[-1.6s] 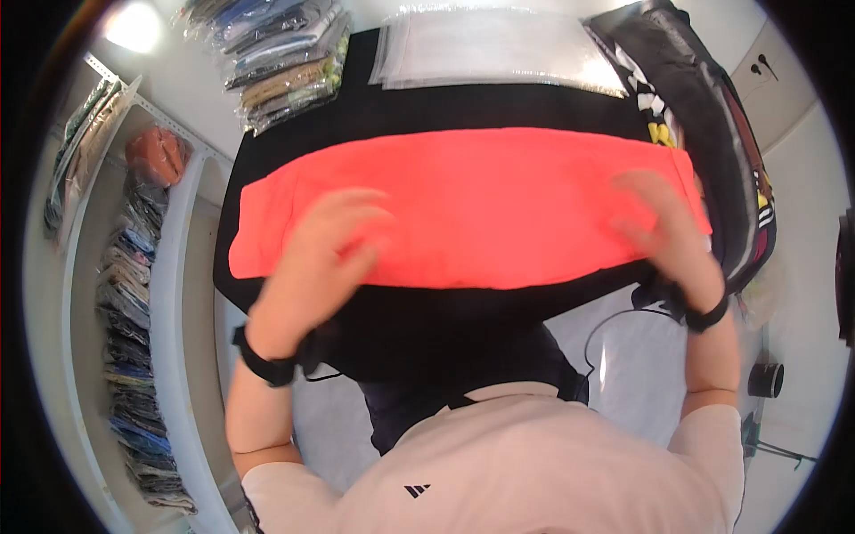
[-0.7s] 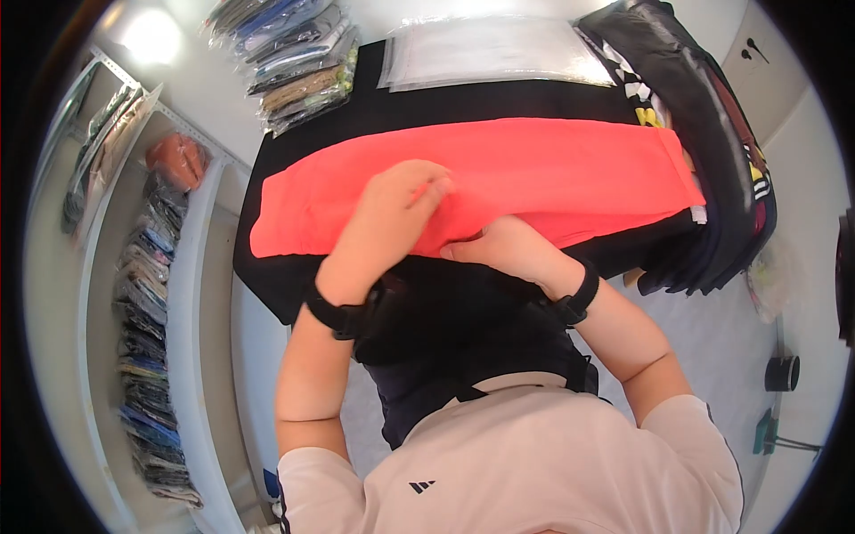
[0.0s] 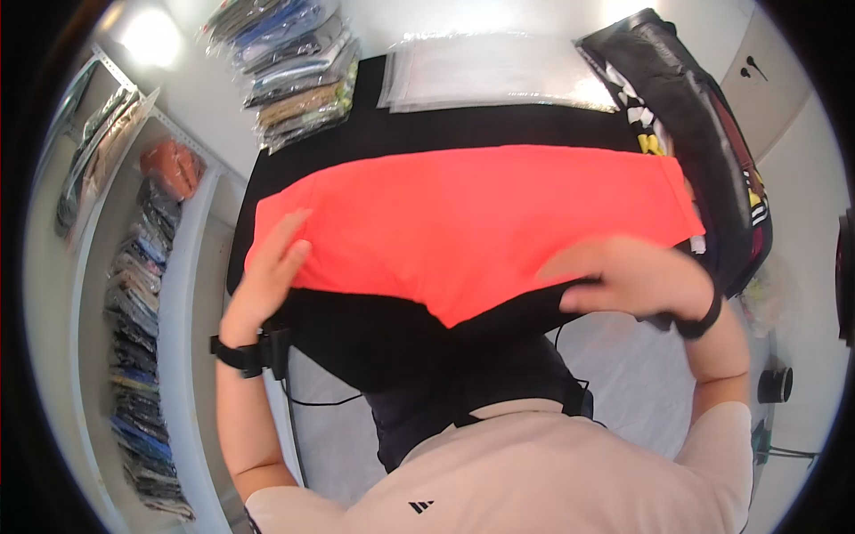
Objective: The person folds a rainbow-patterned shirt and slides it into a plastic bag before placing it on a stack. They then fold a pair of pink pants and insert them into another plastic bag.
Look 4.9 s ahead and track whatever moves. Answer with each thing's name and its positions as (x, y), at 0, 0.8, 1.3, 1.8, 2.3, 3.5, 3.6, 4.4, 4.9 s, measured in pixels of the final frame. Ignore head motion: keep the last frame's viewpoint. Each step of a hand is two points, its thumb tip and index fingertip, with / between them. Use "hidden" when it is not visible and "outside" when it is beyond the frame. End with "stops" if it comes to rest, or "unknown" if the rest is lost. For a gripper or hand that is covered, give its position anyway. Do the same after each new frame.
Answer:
pink pants: (468, 227) (505, 210) (489, 207) (459, 158) (449, 193) (429, 167) (434, 166) (468, 187) (465, 189)
left hand: (306, 247)/(306, 215) (281, 215)/(277, 200) (273, 203)/(262, 207) (252, 179)/(244, 180) (366, 249)/(372, 204) (370, 217)/(366, 209) (393, 217)/(394, 195) (454, 243)/(444, 202) (454, 243)/(443, 202)
right hand: (571, 301)/(549, 276) (661, 172)/(662, 162) (670, 159)/(677, 157) (646, 117)/(649, 117) (646, 155)/(643, 159) (483, 192)/(495, 188) (482, 191)/(491, 186) (670, 174)/(662, 179) (654, 153)/(644, 145)

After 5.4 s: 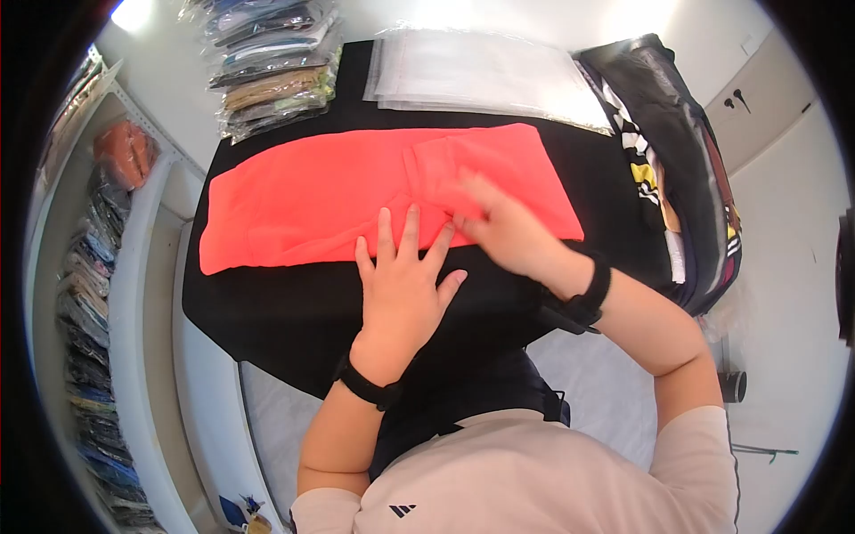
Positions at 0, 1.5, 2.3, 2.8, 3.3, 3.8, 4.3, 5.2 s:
pink pants: (394, 191) (377, 192) (531, 163) (514, 179) (483, 178) (480, 179) (488, 175) (606, 231)
left hand: (454, 272)/(444, 225) (223, 215)/(238, 226) (498, 124)/(445, 72) (427, 240)/(435, 186) (410, 235)/(398, 180) (400, 244)/(423, 198) (456, 275)/(473, 215) (407, 90)/(418, 85)
right hand: (466, 209)/(458, 178) (443, 266)/(433, 201) (449, 270)/(440, 208) (545, 260)/(531, 243) (555, 165)/(551, 178) (552, 168)/(550, 178) (555, 164)/(534, 167) (656, 274)/(645, 249)

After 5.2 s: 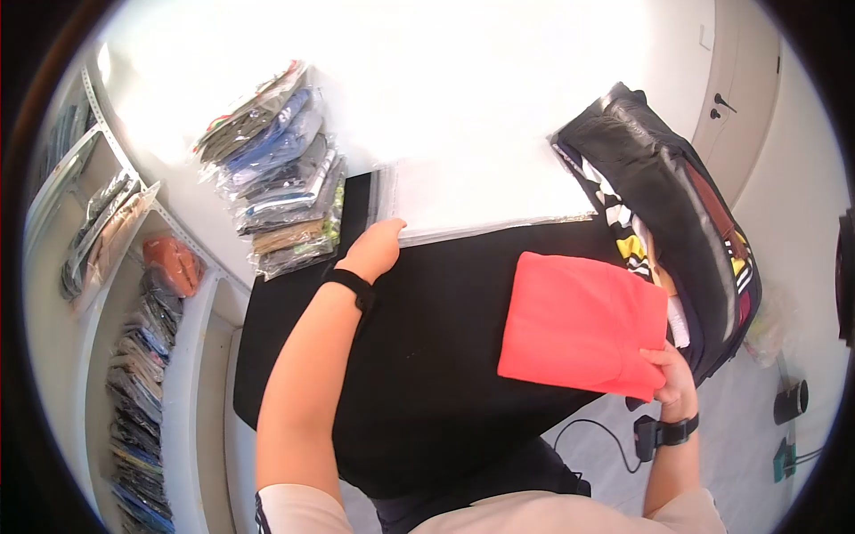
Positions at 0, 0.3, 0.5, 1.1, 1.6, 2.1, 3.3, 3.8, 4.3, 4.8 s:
pink pants: (584, 324) (584, 323) (585, 321) (587, 325) (708, 347) (647, 358) (578, 344) (590, 365) (619, 371) (557, 409)
clear plastic bag: (481, 191) (486, 188) (489, 186) (496, 212) (480, 265) (523, 321) (523, 321) (523, 321) (500, 315) (496, 338)
left hand: (391, 234)/(401, 225) (401, 238)/(400, 240) (405, 236)/(398, 239) (435, 281)/(433, 287) (497, 304)/(492, 307) (525, 324)/(542, 335) (604, 430)/(602, 354) (531, 379)/(534, 344) (478, 350)/(482, 318) (470, 357)/(498, 315)
right hand: (642, 352)/(633, 328) (644, 350)/(633, 324) (643, 349)/(633, 322) (644, 346)/(627, 336) (744, 384)/(747, 354) (719, 362)/(694, 339) (594, 364)/(577, 342) (612, 382)/(600, 341) (644, 390)/(639, 336) (585, 412)/(554, 369)

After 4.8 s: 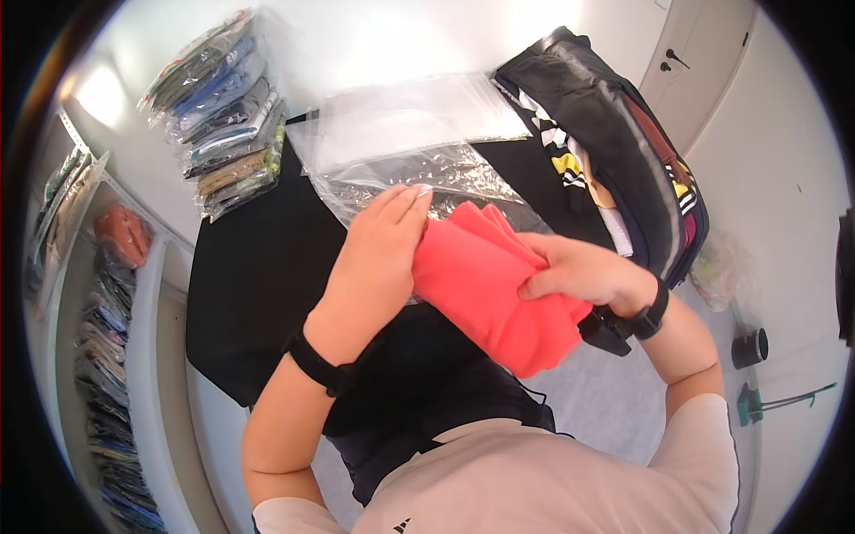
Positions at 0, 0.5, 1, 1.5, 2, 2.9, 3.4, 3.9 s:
pink pants: (494, 287) (488, 220) (452, 176) (429, 211) (432, 227) (401, 214) (380, 179) (376, 179)
clear plastic bag: (414, 180) (433, 146) (454, 197) (421, 237) (423, 247) (406, 249) (382, 228) (383, 234)
left hand: (401, 238)/(425, 193) (491, 238)/(510, 170) (447, 280)/(500, 209) (408, 291)/(437, 237) (392, 326)/(415, 287) (451, 349)/(447, 302) (452, 348)/(446, 314) (441, 370)/(436, 325)
right hand: (525, 291)/(488, 252) (493, 224)/(472, 199) (441, 182)/(433, 135) (464, 174)/(461, 149) (488, 293)/(480, 285) (460, 223)/(451, 228) (417, 186)/(412, 193) (418, 266)/(409, 252)

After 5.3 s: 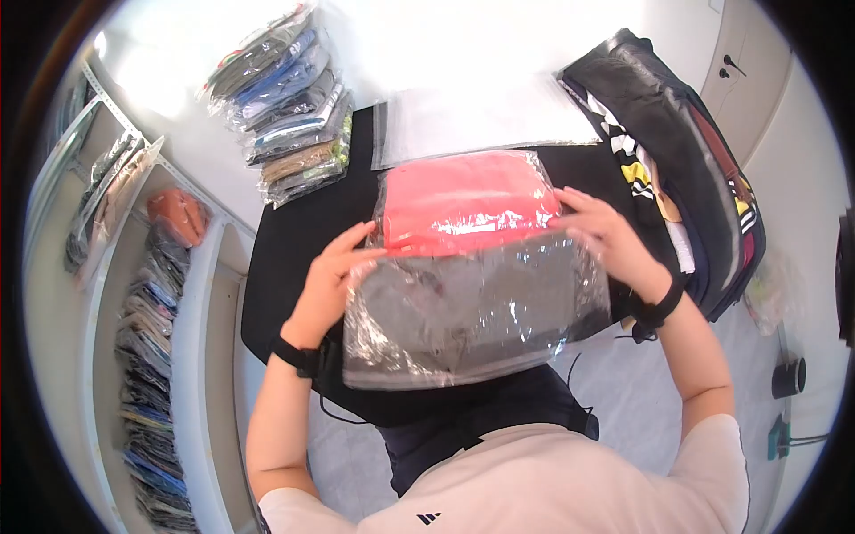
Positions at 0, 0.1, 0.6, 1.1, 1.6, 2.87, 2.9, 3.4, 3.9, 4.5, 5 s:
pink pants: (468, 203) (468, 191) (460, 188) (478, 238) (483, 245) (470, 233) stops
clear plastic bag: (474, 260) (470, 239) (453, 136) (479, 228) (483, 237) (469, 232) stops
left hand: (371, 267)/(382, 248) (347, 223)/(359, 209) (301, 92)/(325, 100) (371, 283)/(395, 292) (374, 281)/(397, 303) (427, 256)/(421, 222) (445, 261)/(442, 222) (470, 279)/(461, 232) (460, 271)/(455, 224) (470, 268)/(478, 211) (464, 262)/(478, 211)
right hand: (572, 235)/(557, 220) (582, 189)/(566, 177) (564, 52)/(547, 73) (593, 240)/(575, 260) (600, 248)/(586, 265) (490, 262)/(476, 233) (491, 262)/(477, 233) (498, 268)/(480, 235) (508, 258)/(488, 224) (537, 255)/(503, 224) (534, 256)/(502, 225)

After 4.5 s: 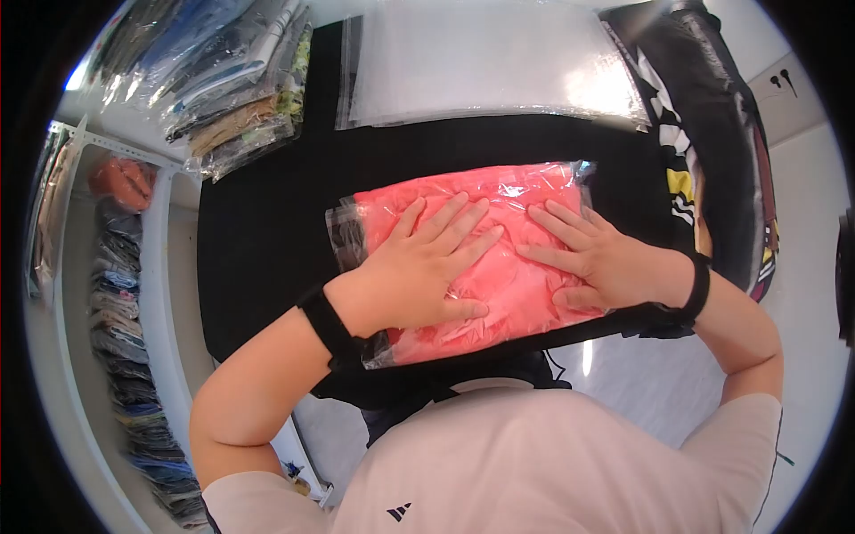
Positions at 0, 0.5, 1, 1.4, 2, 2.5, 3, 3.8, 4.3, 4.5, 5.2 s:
pink pants: (478, 260) (478, 260) (478, 260) (494, 244) (484, 228) (456, 177) (447, 217) (445, 221) (457, 232) (437, 222) hidden
clear plastic bag: (474, 260) (474, 260) (474, 260) (497, 244) (485, 224) (450, 177) (447, 217) (447, 222) (455, 232) (432, 223) hidden
left hand: (476, 312)/(494, 228) (468, 304)/(493, 226) (414, 374)/(423, 315) (414, 336)/(420, 291) (307, 248)/(329, 260) (332, 255)/(335, 224) (323, 224)/(337, 241) (328, 223)/(356, 221) (360, 265)/(388, 241) (303, 289)/(327, 230) unknown
right hand: (560, 300)/(524, 249) (556, 299)/(522, 248) (569, 306)/(546, 243) (638, 262)/(607, 232) (589, 254)/(585, 210) (577, 197)/(572, 189) (577, 206)/(558, 212) (571, 222)/(557, 235) (584, 238)/(561, 224) (631, 217)/(592, 193) (610, 157)/(589, 150)

